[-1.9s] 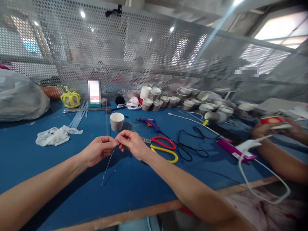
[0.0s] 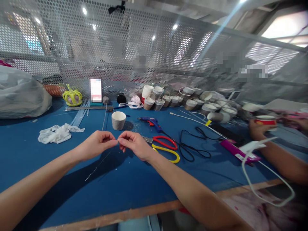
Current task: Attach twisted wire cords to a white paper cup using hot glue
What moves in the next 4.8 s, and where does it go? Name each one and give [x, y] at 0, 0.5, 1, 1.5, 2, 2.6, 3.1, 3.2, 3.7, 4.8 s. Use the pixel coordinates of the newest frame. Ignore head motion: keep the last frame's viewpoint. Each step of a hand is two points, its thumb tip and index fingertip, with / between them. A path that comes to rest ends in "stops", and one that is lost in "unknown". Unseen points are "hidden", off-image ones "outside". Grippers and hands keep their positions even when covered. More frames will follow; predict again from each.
thin twisted wire cord: [103, 160] [103, 157] [102, 157] [102, 161] [104, 162] [109, 159] [110, 164] [112, 165] [113, 169] [119, 149]
right hand: [117, 140]/[119, 142] [120, 135]/[124, 138] [118, 141]/[120, 141] [118, 139]/[119, 141] [118, 139]/[119, 142] [118, 138]/[120, 143] [117, 139]/[122, 144] [116, 139]/[123, 145] [117, 138]/[121, 142] [115, 143]/[117, 144]

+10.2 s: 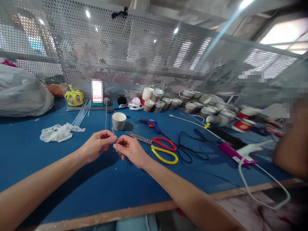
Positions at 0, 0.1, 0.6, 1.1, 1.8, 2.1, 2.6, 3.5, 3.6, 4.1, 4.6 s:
thin twisted wire cord: [118, 149] [118, 151] [113, 165] [113, 167] [112, 169] [108, 166] [114, 169] [110, 167] stops
left hand: [117, 136]/[113, 139] [118, 138]/[113, 140] [121, 153]/[117, 155] [121, 149]/[117, 152] [122, 149]/[116, 152] [121, 151]/[117, 152] [122, 152]/[119, 154] [120, 151]/[115, 154] [120, 151]/[115, 154] [121, 153]/[119, 153] [120, 149]/[115, 150]
right hand: [113, 144]/[118, 147] [117, 140]/[119, 144] [117, 146]/[119, 148] [117, 142]/[121, 146] [118, 141]/[120, 144] [117, 141]/[122, 145] [116, 141]/[120, 145] [115, 143]/[121, 147] [115, 142]/[121, 147] [116, 140]/[122, 147] [118, 139]/[120, 144]

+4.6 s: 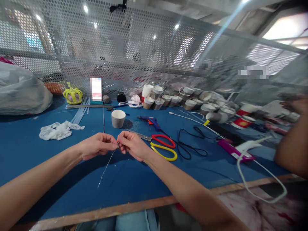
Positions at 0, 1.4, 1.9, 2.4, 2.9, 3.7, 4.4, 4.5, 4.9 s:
thin twisted wire cord: [109, 162] [112, 160] [114, 163] [110, 159] [112, 160] [110, 159] [110, 159] [110, 159] [114, 151]
left hand: [119, 146]/[115, 147] [120, 145]/[115, 148] [122, 146]/[116, 150] [121, 147]/[115, 150] [121, 146]/[114, 148] [119, 145]/[114, 148] [117, 144]/[113, 147] [118, 144]/[113, 148] [118, 138]/[113, 142]

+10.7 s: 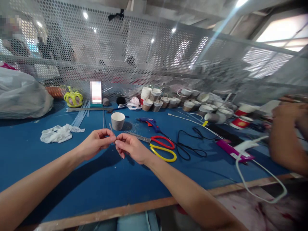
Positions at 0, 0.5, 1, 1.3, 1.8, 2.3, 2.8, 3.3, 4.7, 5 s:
thin twisted wire cord: [117, 146] [118, 146] [118, 145] [117, 145] [118, 145] [118, 144] [118, 144] [118, 144] [112, 157] [109, 158]
left hand: [117, 137]/[113, 139] [117, 137]/[113, 140] [117, 138]/[114, 139] [117, 138]/[114, 140] [117, 136]/[112, 139] [117, 136]/[112, 139] [116, 137]/[114, 140] [117, 136]/[114, 138] [118, 148]/[114, 150] [118, 148]/[115, 148]

